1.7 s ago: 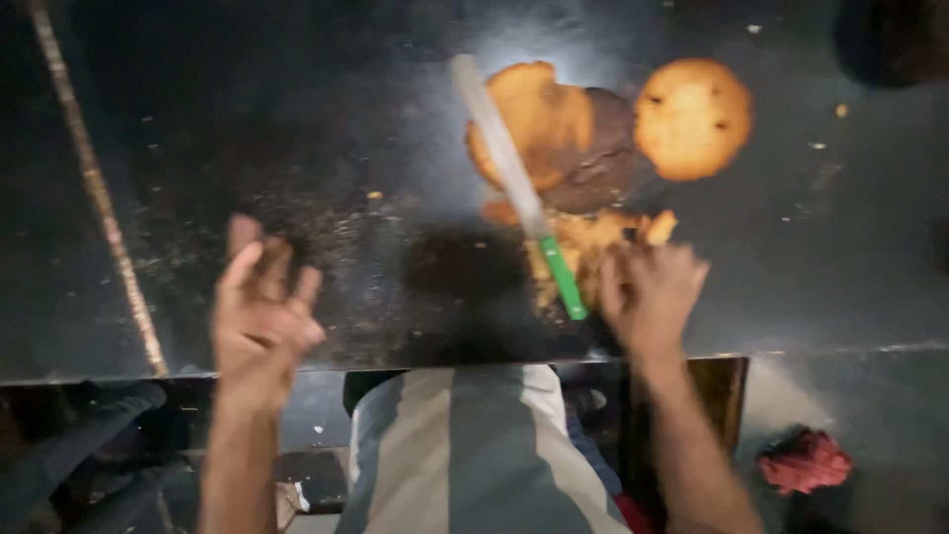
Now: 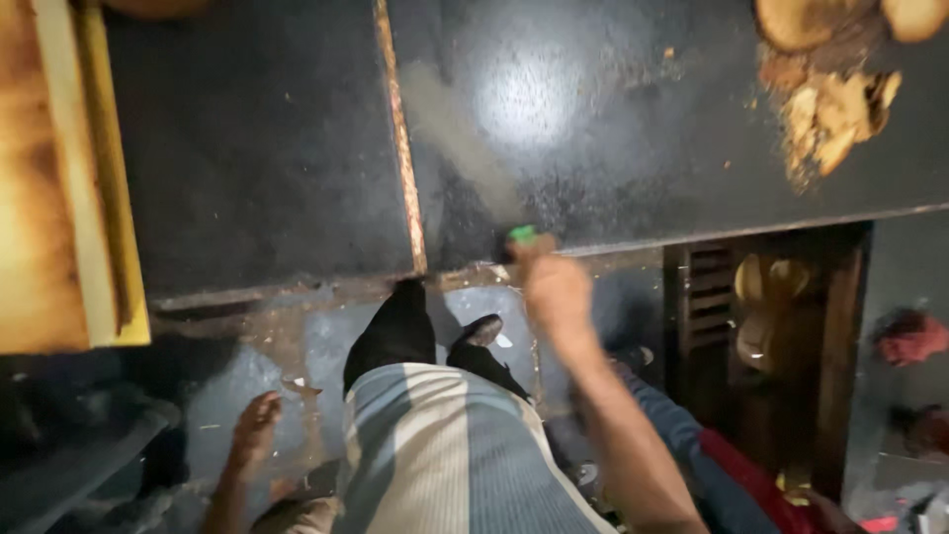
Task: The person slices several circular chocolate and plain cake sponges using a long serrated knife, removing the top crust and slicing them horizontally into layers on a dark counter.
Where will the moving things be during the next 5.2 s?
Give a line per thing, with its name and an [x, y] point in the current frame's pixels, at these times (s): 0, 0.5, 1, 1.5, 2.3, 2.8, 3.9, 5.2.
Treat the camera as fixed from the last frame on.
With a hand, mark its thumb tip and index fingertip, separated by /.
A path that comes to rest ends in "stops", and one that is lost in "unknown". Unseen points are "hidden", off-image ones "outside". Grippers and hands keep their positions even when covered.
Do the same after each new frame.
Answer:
long serrated knife with green handle: [483, 175] [422, 110] outside [612, 5] [724, 246] [738, 89] outside [743, 4]
small round golden cake crust with dark spots: [916, 15] [916, 15] [916, 15] [916, 15] [916, 15] [916, 15] outside [564, 83]
larger notched golden cake crust: [808, 18] [808, 18] [808, 18] outside outside outside outside [571, 5]
dark chocolate cake crust: [853, 42] [853, 42] [853, 42] [853, 42] [853, 42] [853, 42] outside [657, 96]
pile of golden cake scraps: [830, 119] [830, 119] [830, 119] [830, 119] [830, 119] [715, 51] [687, 58] [753, 87]
left hand: [290, 385]/[283, 377] [278, 336]/[276, 330] [259, 284]/[255, 264] [270, 270]/[286, 224] outside [574, 38]/outside outside outside
right hand: [523, 260]/[532, 271] [447, 187]/[469, 185] [547, 50]/[563, 68] [582, 49]/[579, 85] [681, 271]/[710, 261] [684, 165]/[703, 145] [775, 50]/[781, 20] [759, 94]/[760, 64]

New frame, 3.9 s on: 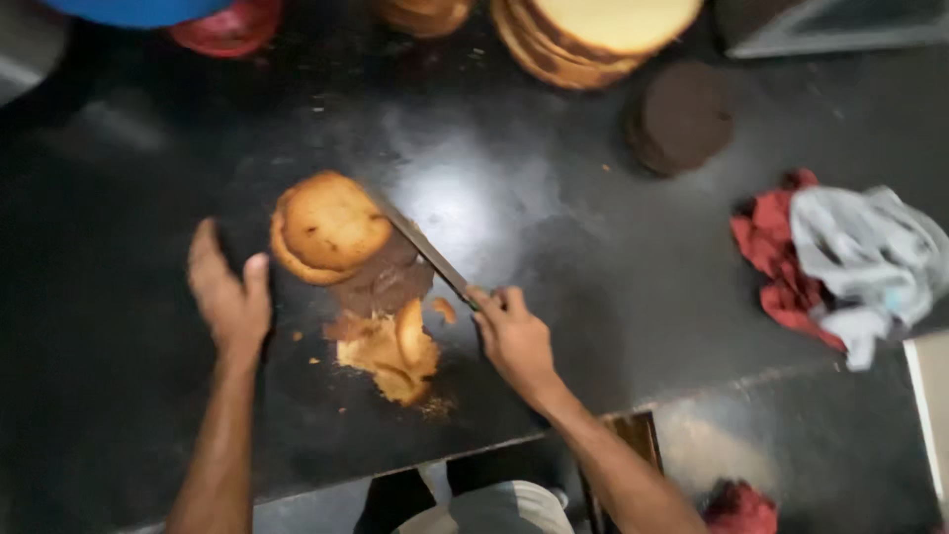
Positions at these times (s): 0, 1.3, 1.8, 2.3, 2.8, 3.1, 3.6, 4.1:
long serrated knife with green handle: [432, 257] [419, 297] [526, 400] [602, 371] [426, 444] outside [593, 380] [593, 380]
small round golden cake crust with dark spots: [335, 221] [396, 309] [387, 344] [387, 344] [387, 344] [387, 344] [387, 344] [389, 313]
larger notched golden cake crust: [297, 252] [334, 282] [330, 351] [330, 351] [330, 351] [330, 351] [330, 351] [324, 318]
dark chocolate cake crust: [385, 277] [444, 333] [450, 374] [450, 374] [450, 374] [450, 374] [450, 374] [415, 325]
pile of golden cake scraps: [390, 350] [403, 409] [482, 403] [388, 499] [388, 499] [388, 499] [388, 499] [298, 501]
left hand: [263, 254]/[208, 224] [312, 230]/[307, 190] [357, 496]/[317, 438] outside/[521, 501] [463, 488]/[466, 471] [390, 441]/[391, 434] [231, 474]/[176, 459] [322, 431]/[261, 390]
right hand: [482, 312]/[474, 289] [487, 350]/[475, 326] [541, 483]/[541, 456] [598, 427]/[606, 403] [478, 514]/[476, 466] outside [556, 410]/[571, 386] [362, 466]/[382, 389]

